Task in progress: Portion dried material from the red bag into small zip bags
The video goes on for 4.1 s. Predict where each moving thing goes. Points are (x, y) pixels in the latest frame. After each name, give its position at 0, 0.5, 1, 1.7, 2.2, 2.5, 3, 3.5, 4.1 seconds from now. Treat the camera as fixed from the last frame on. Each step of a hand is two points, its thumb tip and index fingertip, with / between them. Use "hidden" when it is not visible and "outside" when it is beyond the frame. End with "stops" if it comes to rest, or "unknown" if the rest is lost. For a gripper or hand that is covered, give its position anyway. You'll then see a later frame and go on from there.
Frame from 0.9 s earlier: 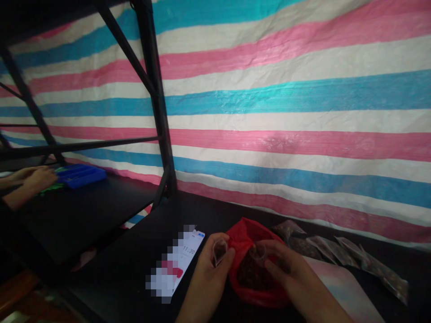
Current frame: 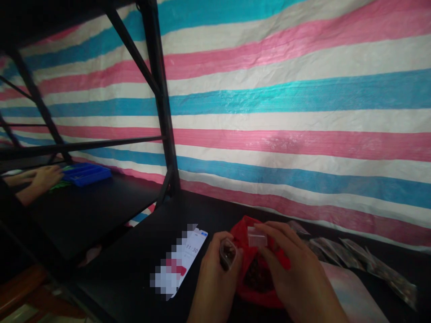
small clear zip bag: (227, 255) (231, 264) (228, 260) (223, 252) (232, 257) (220, 253) (249, 244) (274, 262) (265, 266)
small clear plastic scoop cup: (257, 237) (258, 271) (257, 272) (263, 245) (246, 242) (259, 260) (263, 273) stops
left hand: (241, 244)/(237, 242) (238, 266)/(233, 261) unknown
right hand: (264, 244)/(249, 231) (271, 278)/(251, 263) (272, 286)/(253, 269) (269, 255)/(258, 242) (259, 245)/(239, 234) (264, 253)/(256, 237) (263, 238)/(256, 243) (279, 233)/(276, 234) (269, 236)/(270, 243)

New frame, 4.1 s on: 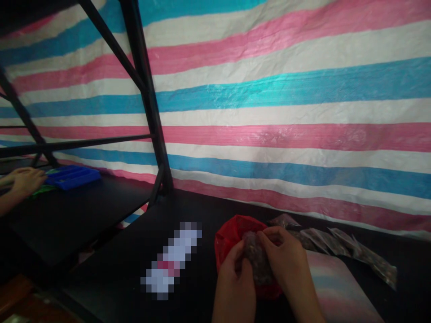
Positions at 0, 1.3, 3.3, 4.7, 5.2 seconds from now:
small clear zip bag: (257, 258) (282, 254) (323, 263) (264, 257) (259, 254)
left hand: (255, 258)/(253, 239) (242, 242)/(238, 237) (269, 269)/(276, 262) (260, 250)/(262, 250) (255, 247)/(266, 250)
right hand: (260, 230)/(261, 236) (293, 234)/(291, 233) (338, 246)/(335, 253) (260, 230)/(259, 228) (259, 230)/(258, 227)

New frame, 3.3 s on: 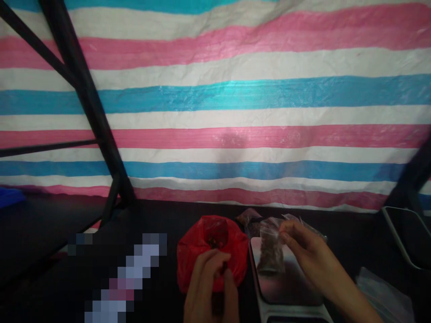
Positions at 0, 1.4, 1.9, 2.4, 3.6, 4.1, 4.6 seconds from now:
small clear zip bag: (271, 249) (226, 255) (221, 254) (219, 252) (282, 271) stops
left hand: (222, 268)/(229, 259) (222, 250)/(227, 249) (216, 248)/(229, 248) (211, 252)/(213, 241) unknown
right hand: (280, 232)/(279, 238) (219, 231)/(221, 228) (219, 230)/(220, 228) (218, 231)/(220, 227) (300, 230)/(294, 233) (292, 233)/(287, 236) (287, 237)/(283, 231)

